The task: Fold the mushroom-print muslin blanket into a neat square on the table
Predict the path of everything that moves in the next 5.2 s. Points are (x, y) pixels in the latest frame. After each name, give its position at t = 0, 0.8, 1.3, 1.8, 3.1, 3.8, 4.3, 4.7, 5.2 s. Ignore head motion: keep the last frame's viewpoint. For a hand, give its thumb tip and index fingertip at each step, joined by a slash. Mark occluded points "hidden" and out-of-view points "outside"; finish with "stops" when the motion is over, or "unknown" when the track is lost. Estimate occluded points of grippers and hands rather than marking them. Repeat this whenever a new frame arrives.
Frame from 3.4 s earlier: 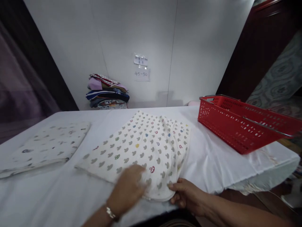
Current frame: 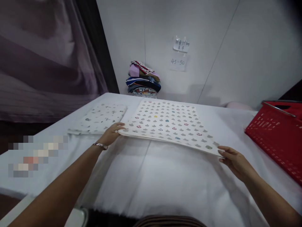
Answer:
mushroom-print muslin blanket: (167, 123) (168, 130) (168, 128) stops
left hand: (125, 133)/(127, 132) (142, 152)/(145, 148) (146, 147)/(148, 147) (152, 146)/(153, 146) (156, 149)/(156, 151) (153, 151)/(155, 153) (151, 146)/(156, 147) (153, 151)/(155, 153) (155, 149)/(154, 151)
right hand: (216, 153)/(217, 149) (195, 164)/(190, 157) (188, 154)/(183, 150) (190, 152)/(188, 153) (188, 151)/(184, 150) (189, 156)/(184, 155) (188, 153)/(183, 153) (188, 158)/(183, 156) (187, 152)/(185, 153)

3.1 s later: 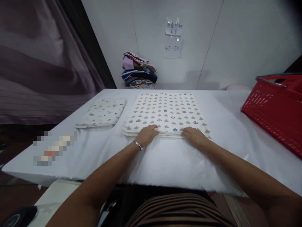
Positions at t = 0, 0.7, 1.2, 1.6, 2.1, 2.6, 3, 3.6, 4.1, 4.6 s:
right hand: (186, 132)/(182, 132) (187, 136)/(182, 136) (186, 134)/(182, 134) (186, 138)/(182, 137) (185, 132)/(183, 135) unknown

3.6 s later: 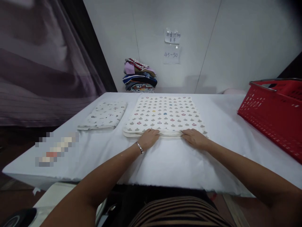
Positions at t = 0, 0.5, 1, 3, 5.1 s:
mushroom-print muslin blanket: (165, 115) (165, 113) (166, 116) (165, 98) (168, 124)
left hand: (158, 137)/(157, 137) (155, 133)/(157, 135) (154, 137)/(157, 137) (132, 85)/(134, 84) (124, 150)/(131, 145)
right hand: (184, 136)/(181, 136) (188, 133)/(184, 135) (191, 137)/(183, 133) unknown

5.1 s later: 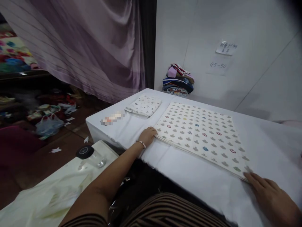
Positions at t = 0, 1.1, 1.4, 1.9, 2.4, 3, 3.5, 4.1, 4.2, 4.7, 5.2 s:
mushroom-print muslin blanket: (198, 129) (199, 131) (200, 131) (197, 126) (194, 127) (193, 126) (191, 125) (191, 125) (191, 125) (191, 126) (189, 127)
left hand: (152, 136)/(158, 134) (156, 135)/(159, 135) (156, 137)/(158, 137) (168, 140)/(170, 138) (196, 152)/(198, 153) (196, 141)/(198, 141) (191, 140)/(195, 136) (190, 141)/(197, 136) (190, 141)/(197, 135) (189, 141)/(195, 136) (189, 142)/(190, 138)
right hand: (253, 188)/(245, 170) (195, 152)/(190, 151) (194, 152)/(190, 151) (197, 151)/(192, 149) (257, 172)/(256, 179) (247, 157)/(247, 160) (234, 130)/(235, 133) (234, 127)/(236, 130) (233, 125)/(234, 129) (230, 122)/(234, 125) (229, 116)/(229, 117)

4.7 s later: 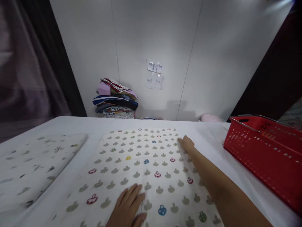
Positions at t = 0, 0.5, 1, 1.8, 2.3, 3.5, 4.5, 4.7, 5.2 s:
mushroom-print muslin blanket: (141, 168) (140, 168) (140, 169) (141, 173) (142, 180) (144, 183) (143, 180) (143, 180) (142, 178)
left hand: (140, 212)/(147, 196) (141, 211)/(143, 197) (142, 214)/(146, 197) (145, 210)/(146, 195) outside (174, 223)/(181, 225) (191, 223)/(192, 222) (190, 223)/(192, 224) outside
right hand: (179, 139)/(183, 140) (176, 131)/(177, 132) (177, 133)/(179, 133) (204, 179)/(205, 170) (225, 213)/(227, 224) (213, 223)/(205, 217) outside/(204, 217) outside/(204, 219) (214, 221)/(208, 218)

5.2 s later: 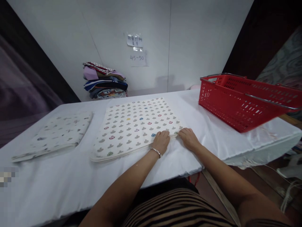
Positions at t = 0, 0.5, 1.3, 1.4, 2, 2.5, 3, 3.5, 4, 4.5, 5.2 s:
left hand: (167, 139)/(168, 140) (165, 140)/(168, 141) (166, 139)/(170, 140) (167, 140)/(170, 141) (170, 138)/(171, 140) (171, 141)/(172, 141) (173, 141)/(174, 140) (172, 141)/(174, 142) (174, 142)/(173, 143) (171, 138)/(172, 132) (171, 139)/(174, 130)
right hand: (180, 135)/(178, 136) (179, 137)/(175, 135) (181, 136)/(178, 136) (181, 136)/(178, 137) (180, 138)/(177, 137) (182, 139)/(182, 139) (184, 139)/(181, 138) (187, 135)/(181, 135) (170, 125)/(171, 120) (164, 116)/(166, 112) (157, 104)/(160, 102)

